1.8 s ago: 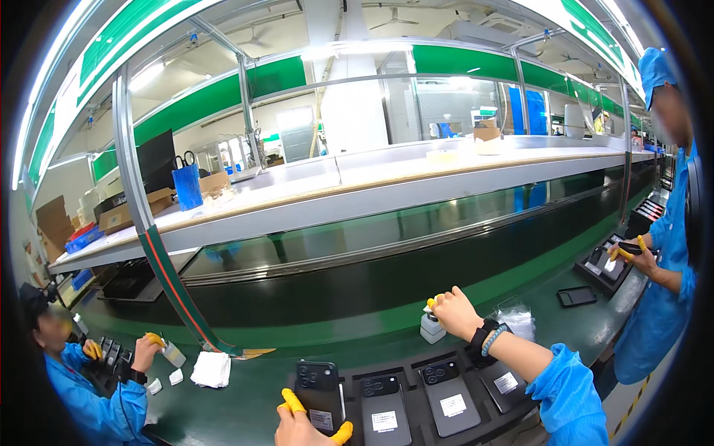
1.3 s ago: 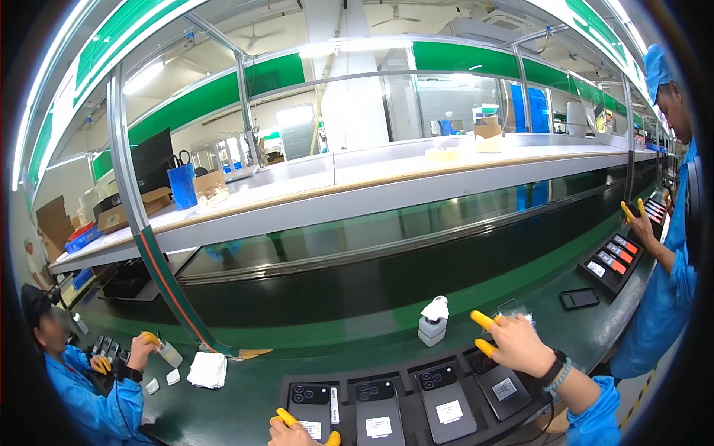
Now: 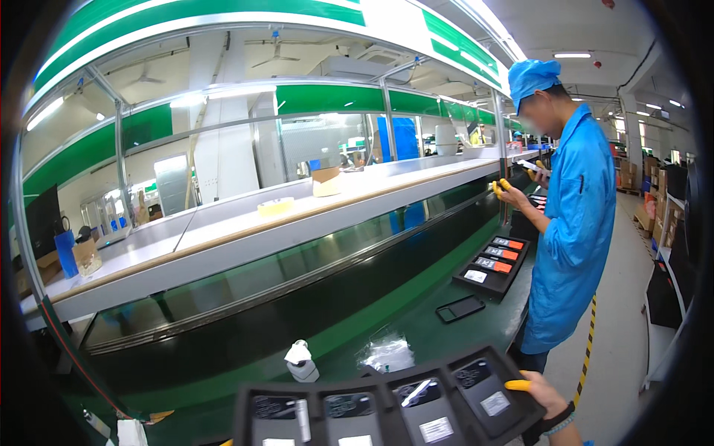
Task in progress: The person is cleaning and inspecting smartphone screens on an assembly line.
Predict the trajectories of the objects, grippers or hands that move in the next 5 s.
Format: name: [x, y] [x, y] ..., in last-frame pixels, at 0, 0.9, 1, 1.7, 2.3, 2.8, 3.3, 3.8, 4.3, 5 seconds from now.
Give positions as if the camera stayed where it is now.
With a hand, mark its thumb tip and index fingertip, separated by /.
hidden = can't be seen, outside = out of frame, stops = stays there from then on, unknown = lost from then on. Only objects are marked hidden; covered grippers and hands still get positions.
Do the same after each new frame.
dark smartphone with orange screen film: [274, 423] [457, 345] [455, 344] [437, 317] [407, 307] [381, 307] stops
black foam phone tray: [386, 409] [507, 371] [504, 369] [483, 346] [450, 341] [432, 333] stops
pile of clear plastic films: [387, 353] [387, 353] [387, 353] [387, 353] [387, 353] [387, 353] [387, 353] [387, 353] [368, 346] [340, 365]
left hand: outside [439, 412]/[419, 386] [436, 418]/[418, 390] [410, 403]/[404, 385] [417, 376]/[397, 365] [418, 401]/[413, 390] outside outside outside outside
right hand: [511, 383]/[502, 378] [584, 387]/[583, 376] [581, 387]/[580, 375] [549, 371]/[554, 359] [511, 370]/[518, 363] [482, 364]/[494, 359] [409, 409]/[404, 386] [385, 382]/[378, 364] [392, 362]/[376, 352] [338, 375]/[331, 369]

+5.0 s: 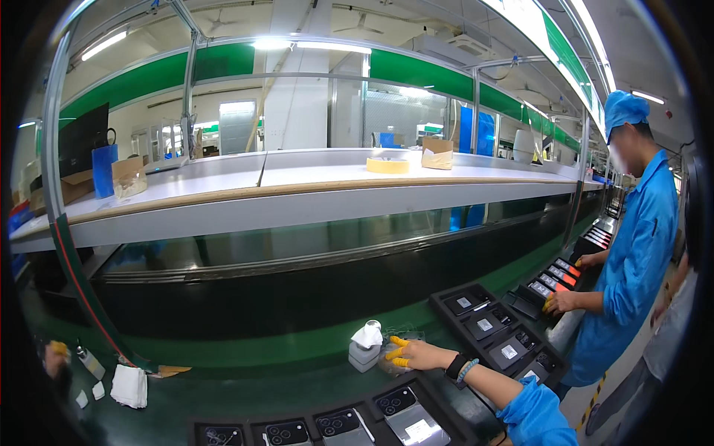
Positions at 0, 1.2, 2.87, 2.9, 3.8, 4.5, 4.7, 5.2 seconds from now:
left hand: outside outside outside/[365, 445] outside/[367, 445] outside outside outside outside
right hand: [395, 363]/[387, 355] [408, 353]/[418, 331] outside outside [434, 445]/[427, 440] [439, 432]/[436, 425] [438, 431]/[430, 423] [435, 438]/[438, 429]

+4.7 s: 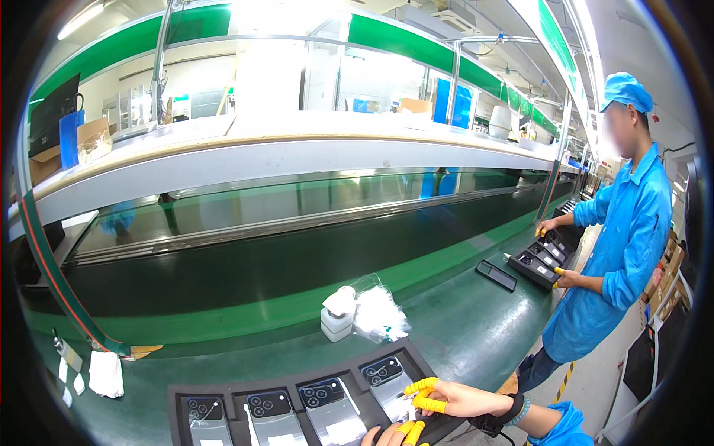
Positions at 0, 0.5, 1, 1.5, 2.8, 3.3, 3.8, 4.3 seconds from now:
clear protective film: [394, 388] [395, 391] [421, 301] hidden hidden hidden hidden hidden
left hand: outside/[418, 425] outside/[418, 431] outside/[423, 431] outside outside outside outside outside
right hand: [420, 405]/[410, 396] [417, 412]/[419, 403] [446, 299]/[448, 289] outside/[352, 444] outside outside outside outside

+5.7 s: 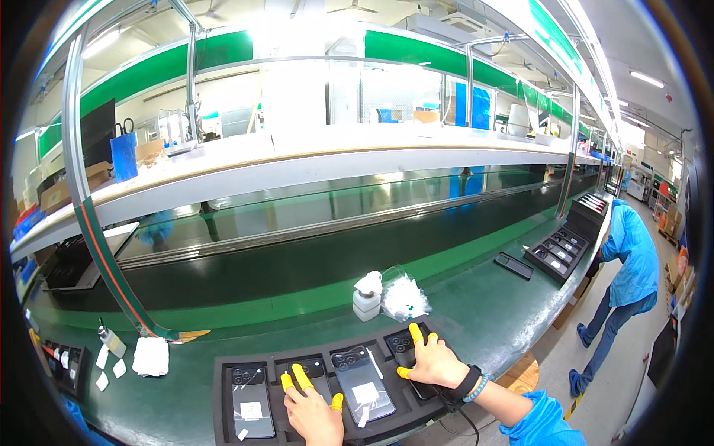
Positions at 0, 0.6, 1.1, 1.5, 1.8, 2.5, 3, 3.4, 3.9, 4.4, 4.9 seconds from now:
grey smartphone with white label: [412, 359] [411, 360] [420, 346] stops
grey smartphone with white label: [361, 385] [361, 385] [361, 385] [361, 385] [359, 382] [353, 379] [353, 366] [356, 358] [361, 362] stops
grey smartphone with white label: [309, 390] [304, 391] [307, 395] [305, 394] [306, 395] [300, 393] [304, 395] [299, 378] stops
clear protective film: [361, 385] [361, 385] [361, 385] [361, 385] [359, 382] [353, 379] [352, 366] [356, 358] [361, 362] stops
left hand: [338, 396]/[294, 367] [330, 398]/[279, 363] [332, 403]/[287, 371] [329, 405]/[276, 370] [335, 412]/[281, 382] [321, 405]/[266, 382] [329, 409]/[274, 386] [324, 400]/[272, 376] [305, 384]/[259, 363] [278, 408]/[227, 379] [276, 409]/[226, 377]
right hand: [400, 373]/[419, 327] [402, 374]/[422, 347] [404, 356]/[434, 318] [384, 373]/[408, 357] [342, 399]/[368, 355] [345, 397]/[365, 364] [345, 386]/[368, 346] [341, 377]/[355, 328] [346, 384]/[349, 355] [355, 384]/[345, 361] [353, 395]/[351, 382]

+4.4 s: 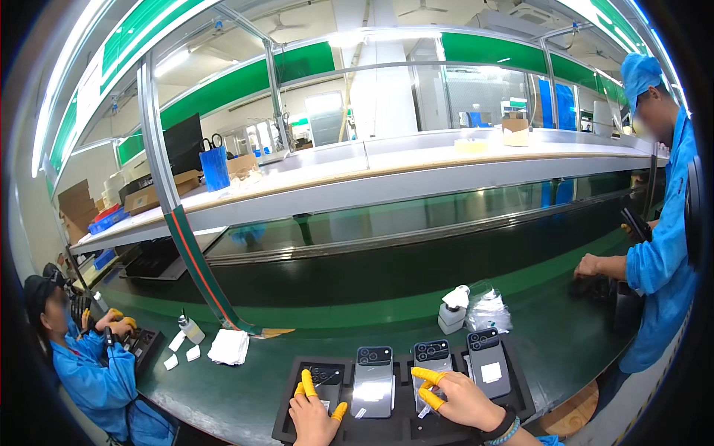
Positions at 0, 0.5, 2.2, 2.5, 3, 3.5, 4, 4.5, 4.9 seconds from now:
grey smartphone with white label: [319, 396] [321, 394] [320, 377] stops
clear protective film: [433, 375] [433, 375] [433, 375] [433, 375] [433, 375] [433, 375] [436, 377] [438, 376] [445, 363]
left hand: [344, 407]/[303, 375] [342, 408]/[302, 374] [343, 394]/[298, 372] [393, 425]/[366, 394] [388, 417]/[361, 393] [399, 424]/[386, 404] [419, 438]/[413, 419] [439, 444]/[427, 417] [445, 441]/[431, 414]
right hand: [423, 395]/[420, 372] [418, 405]/[421, 392] [442, 404]/[438, 387] [427, 423]/[428, 402] [429, 414]/[424, 401] [427, 413]/[416, 397] [435, 417]/[433, 403] [436, 410]/[441, 404] [465, 373]/[460, 363]

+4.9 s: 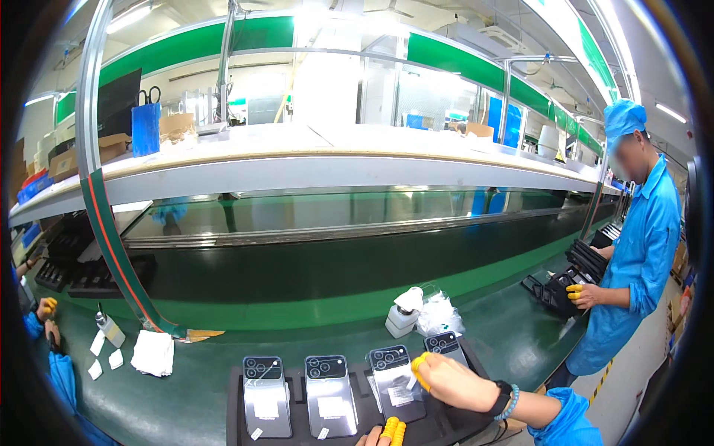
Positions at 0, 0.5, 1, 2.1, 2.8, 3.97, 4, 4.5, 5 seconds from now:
clear protective film: [402, 370] [431, 320] [387, 277] [318, 398] [317, 400] [321, 393] [321, 392] [315, 397] [316, 392]
left hand: outside/[401, 426] [331, 445]/[307, 425] outside/[232, 423] outside/[237, 433] outside/[240, 431] outside/[240, 436] outside/[240, 436] outside/[238, 437] outside/[234, 439]
right hand: [428, 380]/[422, 370] [452, 316]/[453, 307] [408, 314]/[408, 297] [328, 445]/[321, 427] outside/[318, 440] [347, 439]/[329, 427] [347, 440]/[329, 428] [346, 445]/[331, 445] [335, 443]/[335, 430]

